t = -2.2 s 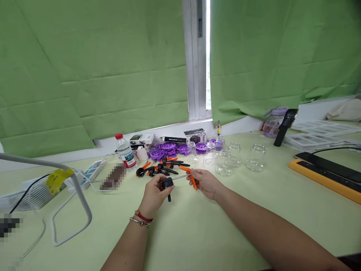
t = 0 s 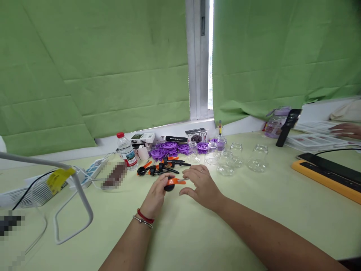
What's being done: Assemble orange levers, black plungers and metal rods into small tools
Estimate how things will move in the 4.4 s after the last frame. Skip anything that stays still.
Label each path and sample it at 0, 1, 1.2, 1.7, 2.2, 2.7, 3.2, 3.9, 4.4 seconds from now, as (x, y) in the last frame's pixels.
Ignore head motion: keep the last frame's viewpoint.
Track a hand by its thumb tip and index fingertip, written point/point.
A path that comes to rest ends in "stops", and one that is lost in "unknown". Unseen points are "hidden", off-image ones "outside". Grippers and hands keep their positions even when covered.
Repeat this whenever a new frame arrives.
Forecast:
orange lever: (177, 181) (153, 170) (154, 170) (164, 176) (169, 178) (168, 180) (163, 175) (157, 170) (157, 169)
black round head with metal rod: (170, 186) (151, 176) (151, 177) (164, 180) (169, 183) (169, 185) (167, 186) (157, 176) (157, 175)
black plunger tube: hidden (197, 178) (197, 178) (197, 178) (197, 178) (197, 178) (197, 178) (197, 178) (189, 178)
left hand: (167, 176)/(173, 175) (146, 170)/(149, 167) (146, 170)/(151, 168) (159, 172)/(165, 169) (165, 174)/(172, 171) (166, 176)/(173, 174) (164, 174)/(170, 173) (153, 173)/(157, 169) (152, 173)/(157, 170)
right hand: (180, 190)/(184, 181) (161, 205)/(163, 205) (161, 207)/(163, 208) (173, 170)/(169, 170) (173, 170)/(170, 171) (171, 175)/(167, 178) (169, 181)/(164, 183) (188, 158)/(185, 158) (187, 174)/(185, 176)

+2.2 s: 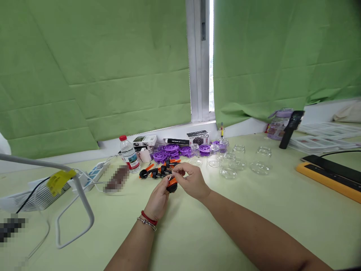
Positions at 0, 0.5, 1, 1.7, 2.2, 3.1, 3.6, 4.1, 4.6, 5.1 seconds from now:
orange lever: (172, 181) (171, 183) (166, 178) (160, 173) (160, 172) (160, 171) (160, 171) (160, 171) (159, 174) (159, 171)
black round head with metal rod: (172, 186) (172, 188) (170, 189) (160, 179) stops
black plunger tube: (200, 181) (200, 181) (200, 181) (200, 181) (192, 181) (178, 182) (174, 185) (172, 188) (169, 191) (172, 187)
left hand: (168, 177)/(175, 173) (168, 178)/(176, 176) (167, 177)/(172, 175) (155, 175)/(160, 172) (154, 176)/(160, 173) (153, 175)/(159, 173) (154, 176)/(160, 173) (152, 177)/(156, 173) stops
right hand: (176, 173)/(173, 174) (174, 178)/(170, 181) (171, 184)/(166, 186) (191, 161)/(188, 160) (190, 177)/(188, 178) (180, 184)/(181, 183) (174, 188)/(174, 189) (172, 190)/(172, 192) (169, 195)/(171, 195) (171, 189)/(172, 190)

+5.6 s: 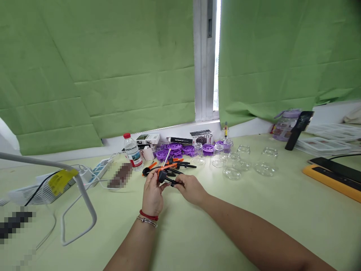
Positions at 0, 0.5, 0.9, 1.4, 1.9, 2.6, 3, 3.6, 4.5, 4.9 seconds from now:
orange lever: (163, 168) (163, 168) (163, 168) (159, 170) (156, 170) (151, 170) hidden hidden hidden hidden
black round head with metal rod: (162, 176) (162, 176) (163, 177) (159, 178) (155, 177) (151, 176) (157, 176) (164, 178) (168, 180) (169, 181)
black plunger tube: (177, 183) (176, 182) (176, 183) (170, 189) (171, 197) (167, 186) (168, 180) (173, 187) (175, 191) (175, 193)
left hand: (157, 172)/(159, 169) (157, 172)/(159, 169) (157, 173)/(160, 169) (152, 174)/(153, 175) unknown
right hand: (176, 186)/(176, 186) (177, 185)/(176, 186) (176, 185)/(175, 186) (170, 192)/(170, 191) (165, 189)/(167, 190) (166, 187)/(167, 188) (169, 183)/(172, 186) (174, 185)/(175, 186) (172, 187)/(175, 189) (172, 187)/(175, 189)

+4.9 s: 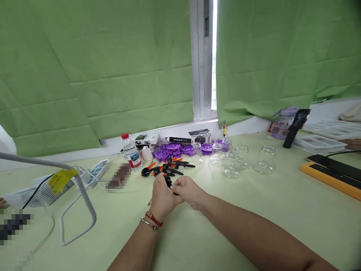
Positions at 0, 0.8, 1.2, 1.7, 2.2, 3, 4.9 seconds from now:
left hand: (181, 194)/(167, 175) (182, 192)/(166, 175) (182, 197)/(168, 176) (183, 199)/(170, 178) (180, 202)/(172, 181) (180, 206)/(172, 184) (182, 210)/(175, 186)
right hand: (171, 187)/(174, 189) (178, 175)/(178, 177) (180, 186)/(177, 185) (181, 182)/(179, 184) (174, 190)/(168, 194) (174, 193)/(167, 197) (171, 195)/(176, 198)

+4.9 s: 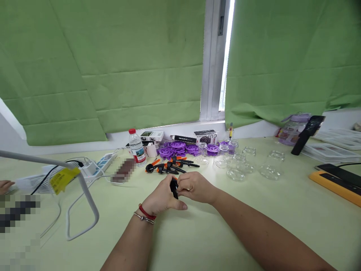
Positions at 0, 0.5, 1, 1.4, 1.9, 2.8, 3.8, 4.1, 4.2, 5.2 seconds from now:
orange lever: hidden hidden hidden hidden hidden hidden hidden (160, 178) (160, 174) (159, 162)
black round head with metal rod: (173, 184) (169, 182) (169, 182) (169, 181) (168, 181) (168, 178) (165, 175) (163, 173) (160, 171) (159, 168)
black plunger tube: (175, 194) (172, 191) (171, 190) (171, 190) (172, 190) (171, 187) (171, 185) (170, 184) (171, 185) (173, 171)
left hand: (187, 208)/(180, 183) (184, 200)/(175, 181) (183, 199)/(174, 180) (183, 199)/(174, 180) (183, 198)/(174, 179) (183, 201)/(173, 173) (181, 196)/(168, 167) (177, 187)/(166, 165) (169, 174)/(162, 163) (164, 166)/(158, 164)
right hand: (177, 193)/(181, 196) (180, 192)/(177, 191) (180, 193)/(177, 192) (181, 192)/(176, 191) (180, 191)/(180, 195) (167, 189)/(177, 201) (170, 187)/(178, 198) (168, 191)/(175, 199) (170, 190)/(175, 199) (182, 178)/(181, 172)

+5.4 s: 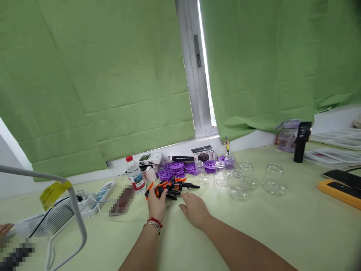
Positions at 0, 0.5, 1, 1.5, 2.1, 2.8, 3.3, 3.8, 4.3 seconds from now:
orange lever: (160, 187) (163, 186) (162, 191) (162, 189) (168, 185) (167, 184) (171, 183) (167, 183) (183, 190)
black round head with metal rod: (159, 192) (162, 192) (163, 197) (163, 196) (168, 194) (167, 196) (172, 196) (169, 196) (180, 204)
black plunger tube: (173, 193) (176, 193) (174, 199) (174, 199) (185, 194) (182, 191) (188, 191) (185, 191) (200, 206)
clear round bottle: (238, 187) (238, 187) (238, 187) (238, 187) (238, 187) (221, 188) (217, 194) (213, 192) (204, 207)
left hand: (165, 188)/(159, 186) (170, 191)/(158, 185) (166, 190)/(157, 186) (165, 188)/(159, 182) (174, 188)/(172, 190) (165, 185)/(169, 195) (170, 187)/(171, 195) (170, 187)/(171, 191) (182, 191)/(181, 201)
right hand: (182, 204)/(180, 196) (182, 204)/(180, 198) (189, 187)/(187, 183) (191, 181)/(188, 182) (195, 195)/(197, 182) (219, 197)/(224, 183) (223, 205)/(217, 184) (225, 203)/(215, 183) (212, 218)/(208, 194)

